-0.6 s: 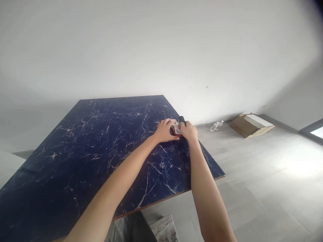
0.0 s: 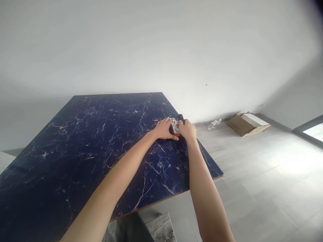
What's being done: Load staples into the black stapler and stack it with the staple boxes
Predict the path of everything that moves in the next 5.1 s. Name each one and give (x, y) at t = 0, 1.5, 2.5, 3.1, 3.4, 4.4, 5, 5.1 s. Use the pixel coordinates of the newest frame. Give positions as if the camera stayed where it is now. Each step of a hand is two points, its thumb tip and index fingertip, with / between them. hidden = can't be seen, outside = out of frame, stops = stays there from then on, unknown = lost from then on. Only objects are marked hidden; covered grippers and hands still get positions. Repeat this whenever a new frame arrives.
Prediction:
black stapler with orange button: (181, 120) (55, 141) (52, 144) (54, 143) (56, 144) hidden (49, 142) (49, 142)
flat red and white staple box: hidden hidden (27, 153) (31, 148) (22, 140) (56, 159) (60, 156) (58, 155)
flat red and white staple box: (176, 128) hidden hidden hidden hidden hidden (9, 159) (9, 159)
small white box with printed picture: (173, 121) (46, 142) (46, 138) stops
left hand: (179, 139)/(174, 118) (61, 153)/(50, 131) (31, 160)/(37, 145) (26, 157)/(32, 142) (17, 149)/(20, 135) unknown
right hand: (181, 121)/(182, 123) (58, 128)/(60, 135) (79, 135)/(77, 134) (80, 139)/(72, 141) (81, 136)/(76, 134) (124, 138)/(121, 138) (121, 142)/(118, 141) (121, 142)/(118, 142)

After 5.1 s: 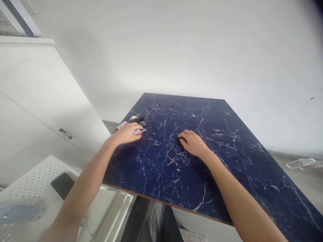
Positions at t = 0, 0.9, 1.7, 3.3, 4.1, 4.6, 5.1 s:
black stapler with orange button: (137, 122) (143, 123) (182, 141) stops
flat red and white staple box: (138, 132) (142, 140) (163, 154) stops
small white box with printed picture: (134, 118) hidden (183, 134) stops
silver strip of staples: (143, 130) (145, 132) (145, 132) (172, 156) (172, 156) (182, 155) (194, 146)
left hand: (142, 136)/(144, 130) (144, 128)/(144, 121) (177, 145)/(178, 128) unknown
right hand: (181, 138)/(177, 137) (181, 139)/(177, 137) (189, 147)/(194, 146) (175, 156)/(175, 157) (175, 156)/(175, 157) (187, 158)/(187, 159) (199, 148)/(197, 148)

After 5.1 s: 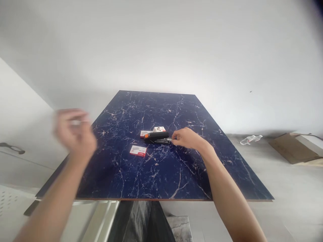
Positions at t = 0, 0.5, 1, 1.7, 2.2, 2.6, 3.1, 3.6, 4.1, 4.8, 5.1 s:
black stapler with orange button: (156, 136) (159, 137) (159, 136) (159, 136) (158, 137) (158, 137) (158, 137) (156, 137) (155, 137) (166, 140) (166, 140)
flat red and white staple box: (138, 151) (138, 151) (138, 151) (138, 151) (138, 151) (138, 151) (138, 151) (138, 151) (138, 151) (138, 150) (153, 146)
silver strip of staples: (170, 140) (171, 139) (170, 137) (170, 128) (161, 136) (160, 138) (170, 140) (169, 141) hidden hidden hidden
left hand: (76, 121)/(78, 117) (150, 140)/(155, 133) (150, 137)/(155, 133) (148, 136)/(153, 132) (158, 136)/(161, 133) (159, 138)/(159, 134) (149, 138)/(152, 133) (148, 141)/(151, 130) (146, 142)/(150, 132) (139, 161)/(149, 145) (157, 153)/(160, 139)
right hand: (174, 141)/(173, 141) (172, 138)/(171, 139) (172, 136)/(171, 137) (173, 130)/(171, 129) (163, 138)/(160, 136) (161, 140)/(159, 140) (173, 142)/(172, 142) (175, 141)/(174, 142) (168, 146)/(167, 129) (163, 136)/(166, 128) (163, 138)/(165, 131)

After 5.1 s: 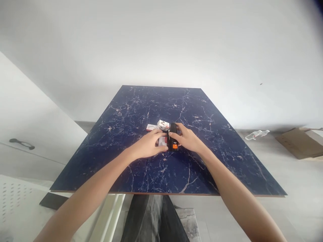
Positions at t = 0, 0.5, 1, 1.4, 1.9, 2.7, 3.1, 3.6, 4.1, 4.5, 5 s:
black stapler with orange button: (174, 136) (173, 137) (173, 137) (173, 137) (173, 137) (173, 137) (180, 134) (229, 121) (227, 125) stops
flat red and white staple box: (163, 142) (217, 134) stops
flat red and white staple box: (151, 127) (153, 130) (161, 135) (165, 142) (165, 142) (165, 142) (171, 140) (219, 126) (218, 130) stops
small white box with printed picture: (164, 125) (164, 125) (164, 125) (164, 125) (165, 126) (165, 132) (172, 129) (217, 118) (213, 121) stops
left hand: (166, 148)/(167, 135) (153, 133)/(156, 130) (161, 145)/(163, 131) (166, 152)/(168, 133) (160, 130)/(164, 124) (165, 154)/(166, 125) (170, 151)/(173, 123) (224, 139)/(219, 113) (160, 126)/(158, 119) (170, 142)/(168, 131) (169, 140)/(172, 137)
right hand: (171, 133)/(172, 126) (170, 134)/(171, 127) (171, 134)/(171, 126) (171, 134)/(171, 125) (171, 134)/(171, 126) (172, 134)/(171, 125) (177, 135)/(179, 123) (226, 124)/(230, 120) (186, 117)/(185, 109) (171, 139)/(166, 131) (170, 136)/(164, 130)

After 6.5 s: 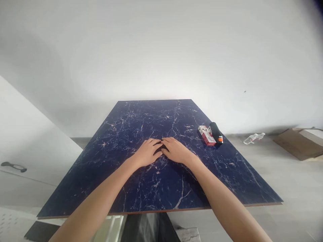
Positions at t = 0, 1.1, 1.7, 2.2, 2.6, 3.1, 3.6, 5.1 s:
black stapler with orange button: (216, 133) (211, 131) (115, 133) (115, 128) (124, 131) (124, 128) (122, 126) (114, 134)
flat red and white staple box: (209, 143) (201, 141) hidden hidden hidden hidden hidden (99, 129)
flat red and white staple box: (209, 138) (201, 135) hidden hidden hidden hidden hidden (127, 142)
small white box with printed picture: (203, 130) (199, 128) (111, 130) (109, 131) (108, 131) hidden hidden (105, 131)
left hand: (162, 152)/(165, 145) (132, 134)/(128, 123) (110, 129)/(113, 127) (115, 131)/(114, 125) (125, 137)/(121, 127) (117, 133)/(125, 127) (114, 132)/(122, 127) (103, 135)/(100, 129)
right hand: (164, 148)/(160, 143) (206, 135)/(209, 139) (115, 140)/(120, 141) (117, 121)/(114, 127) (129, 124)/(128, 121) (131, 118)/(129, 119) (130, 120)/(129, 120) (116, 143)/(120, 142)

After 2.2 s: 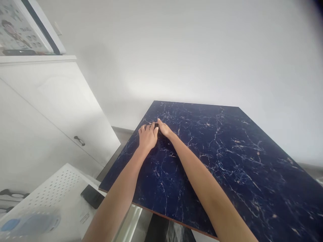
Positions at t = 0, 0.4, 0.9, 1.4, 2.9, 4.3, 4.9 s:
black stapler with orange button: (156, 126) (164, 130) (165, 127) (164, 125) (156, 132) stops
flat red and white staple box: hidden hidden hidden hidden (146, 125) hidden (144, 139)
left hand: (157, 129)/(155, 123) (164, 137)/(162, 126) (159, 131)/(167, 127) (156, 130)/(164, 126) (147, 130)/(145, 125) (155, 139)/(148, 134) (150, 131)/(144, 127)
right hand: (158, 119)/(153, 125) (168, 125)/(166, 120) (171, 118)/(169, 119) (170, 120)/(169, 120) (156, 140)/(159, 140) (204, 151)/(199, 149) (202, 156)/(197, 154)

